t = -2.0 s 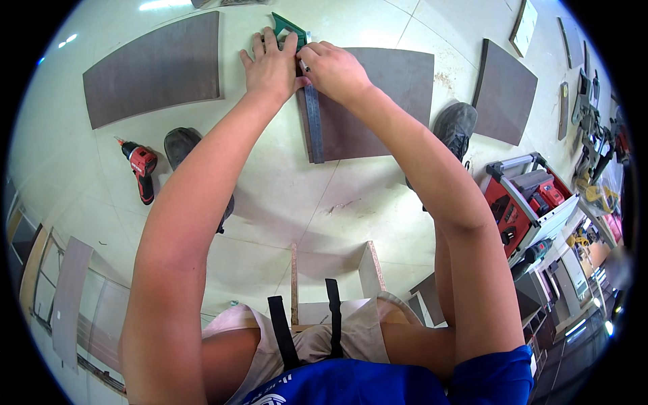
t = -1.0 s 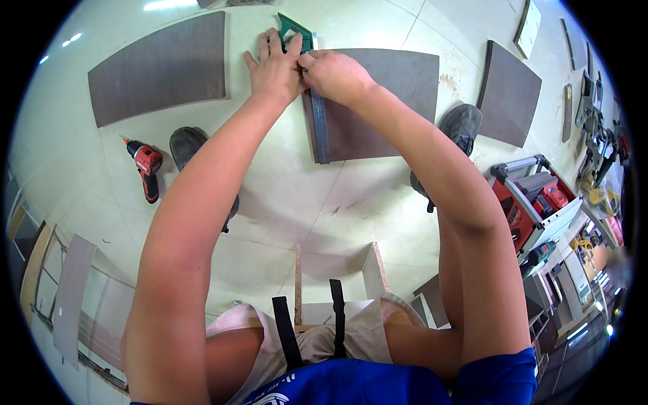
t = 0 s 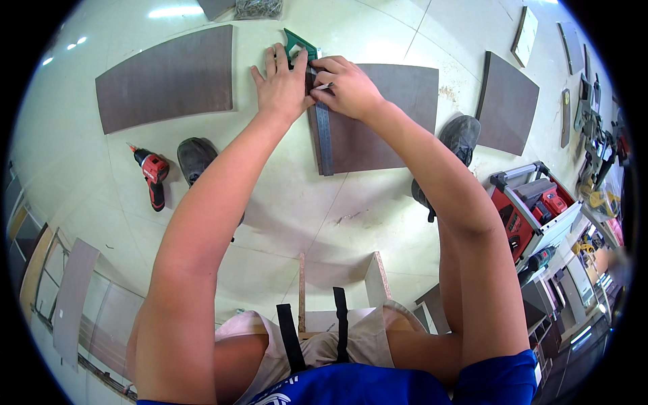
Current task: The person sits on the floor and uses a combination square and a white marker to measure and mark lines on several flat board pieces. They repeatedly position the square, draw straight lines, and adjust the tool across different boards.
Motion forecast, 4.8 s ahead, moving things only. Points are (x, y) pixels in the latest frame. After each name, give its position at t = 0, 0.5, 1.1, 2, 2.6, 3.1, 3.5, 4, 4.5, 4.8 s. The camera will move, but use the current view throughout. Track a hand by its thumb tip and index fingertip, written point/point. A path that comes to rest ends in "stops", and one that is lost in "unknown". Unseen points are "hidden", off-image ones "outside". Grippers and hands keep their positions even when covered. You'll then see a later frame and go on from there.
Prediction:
green combination square with steel blade: (319, 93) (313, 88) (315, 93) (317, 93) (318, 92) (319, 93) (318, 93) (318, 93) (316, 97) (313, 106)
white marker: (323, 87) (339, 51) (318, 73) (311, 81) (274, 68) (285, 70) (288, 77) (297, 122) (296, 132) (285, 126)
left hand: (308, 95)/(302, 51) (310, 94)/(299, 50) (309, 97)/(300, 53) (309, 97)/(299, 55) (260, 60)/(264, 62) (295, 71)/(292, 66) (297, 75)/(295, 73) (305, 119)/(302, 121) (304, 131)/(302, 132) (289, 121)/(290, 122)
right hand: (316, 91)/(319, 84) (327, 64)/(326, 58) (311, 86)/(316, 79) (313, 88)/(318, 83) (317, 90)/(316, 82) (324, 91)/(318, 81) (322, 90)/(318, 81) (324, 91)/(318, 82) (320, 100)/(309, 82) (318, 114)/(304, 88)

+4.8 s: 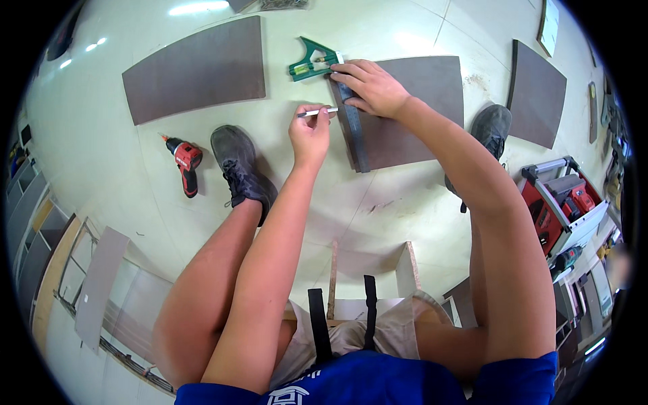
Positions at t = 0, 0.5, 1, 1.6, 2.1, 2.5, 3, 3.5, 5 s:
white marker: (318, 112) (302, 53) (315, 58) (319, 58) (318, 58) (317, 57) hidden hidden hidden
left hand: (322, 107)/(324, 109) (321, 68)/(297, 70) (323, 76)/(306, 69) stops
right hand: (350, 101)/(335, 75) (348, 109)/(338, 89) (346, 107)/(331, 75) (360, 106)/(332, 77) (362, 102)/(330, 77) (364, 97)/(329, 75) (367, 106)/(332, 76) stops

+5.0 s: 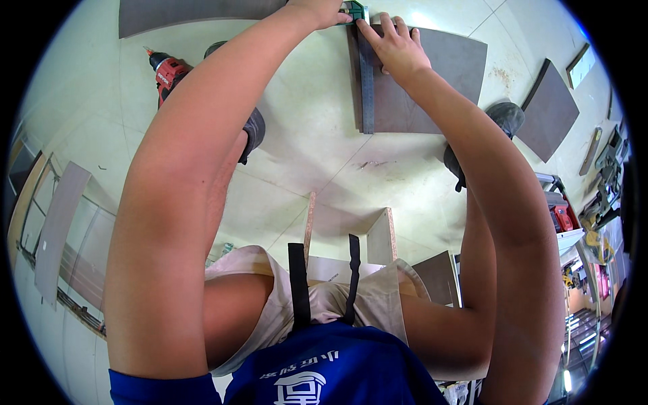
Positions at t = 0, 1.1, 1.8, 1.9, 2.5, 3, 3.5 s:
white marker: hidden (342, 26) (345, 16) hidden hidden hidden (325, 33)
left hand: (349, 20)/(335, 8) (351, 24)/(345, 26) (350, 16)/(337, 15) (340, 8)/(322, 1) (345, 22)/(331, 3) (343, 24)/(331, 5) (323, 21)/(334, 29)
right hand: (391, 63)/(360, 19) (389, 60)/(360, 18) (390, 64)/(358, 20) (391, 63)/(358, 20) (388, 50)/(359, 22) (390, 62)/(359, 18) (387, 50)/(361, 22)

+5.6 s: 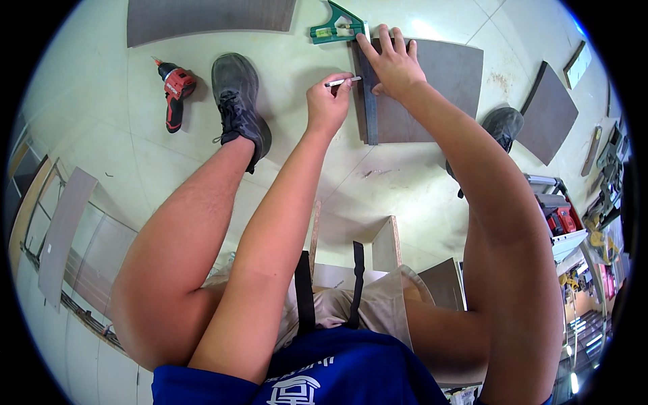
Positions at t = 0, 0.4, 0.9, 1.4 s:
white marker: (342, 82) (340, 82) (340, 80) (316, 49)
left hand: (349, 80)/(351, 77) (349, 82)/(351, 79) (348, 78)/(349, 74) (314, 42)/(326, 41)

